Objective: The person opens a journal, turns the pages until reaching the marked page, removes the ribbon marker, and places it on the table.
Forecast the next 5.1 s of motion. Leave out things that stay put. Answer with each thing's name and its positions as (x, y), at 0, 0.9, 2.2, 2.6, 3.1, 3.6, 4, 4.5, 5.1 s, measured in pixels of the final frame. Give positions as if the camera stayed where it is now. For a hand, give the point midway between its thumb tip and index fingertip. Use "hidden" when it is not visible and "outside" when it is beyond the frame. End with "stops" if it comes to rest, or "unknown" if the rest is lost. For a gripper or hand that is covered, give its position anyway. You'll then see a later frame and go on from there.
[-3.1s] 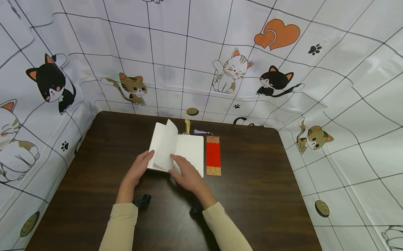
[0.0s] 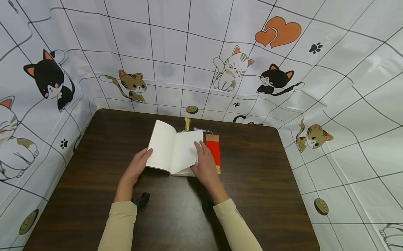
right hand: (189, 153) (168, 158) (181, 167) (182, 168) (184, 169) (188, 167) (192, 152) (168, 159) (168, 161)

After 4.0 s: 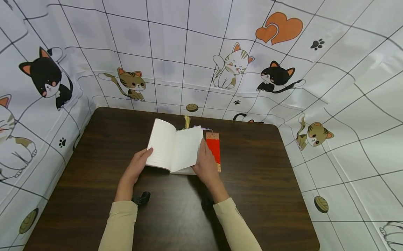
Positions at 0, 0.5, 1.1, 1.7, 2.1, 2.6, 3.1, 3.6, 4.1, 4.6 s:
right hand: (192, 150) (168, 157) (168, 160) (181, 164) (182, 165) (185, 163) (183, 148) (170, 150) (161, 157) (168, 154)

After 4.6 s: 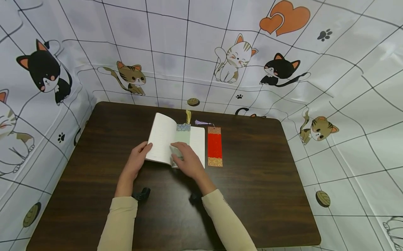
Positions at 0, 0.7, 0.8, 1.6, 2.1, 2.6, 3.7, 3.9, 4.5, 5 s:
pale green bookmark with yellow tassel: (182, 141) (182, 146) (182, 146) (182, 147) (192, 145) (206, 141) (230, 147) stops
right hand: (169, 150) (186, 141) (187, 141) (187, 143) (196, 140) (210, 137) (235, 144) (234, 145) (209, 146) (179, 155)

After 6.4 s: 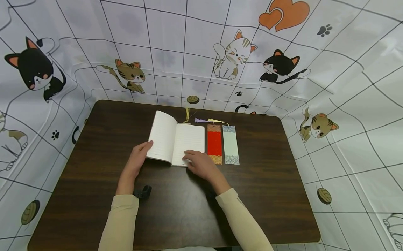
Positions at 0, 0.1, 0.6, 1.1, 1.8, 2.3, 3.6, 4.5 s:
right hand: (183, 161) (184, 161) (194, 145) (174, 146) (163, 154) (175, 152) (183, 161) (191, 156)

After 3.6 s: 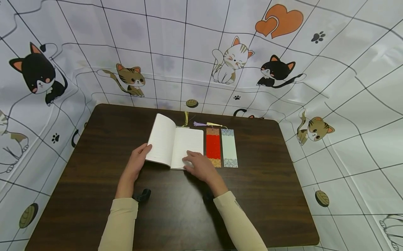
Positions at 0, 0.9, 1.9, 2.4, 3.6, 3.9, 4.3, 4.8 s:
right hand: (182, 163) (190, 159) (164, 153) (160, 156) (182, 161) (183, 161) (187, 166) (189, 166)

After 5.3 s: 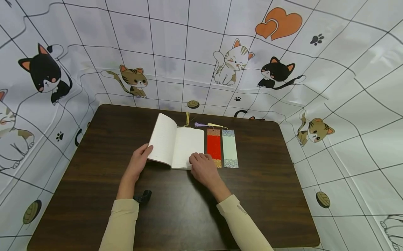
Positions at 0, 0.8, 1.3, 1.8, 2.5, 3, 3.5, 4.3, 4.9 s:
right hand: (190, 162) (181, 147) (163, 156) (167, 155) (183, 162) (184, 162) (190, 156) (184, 147) (162, 157)

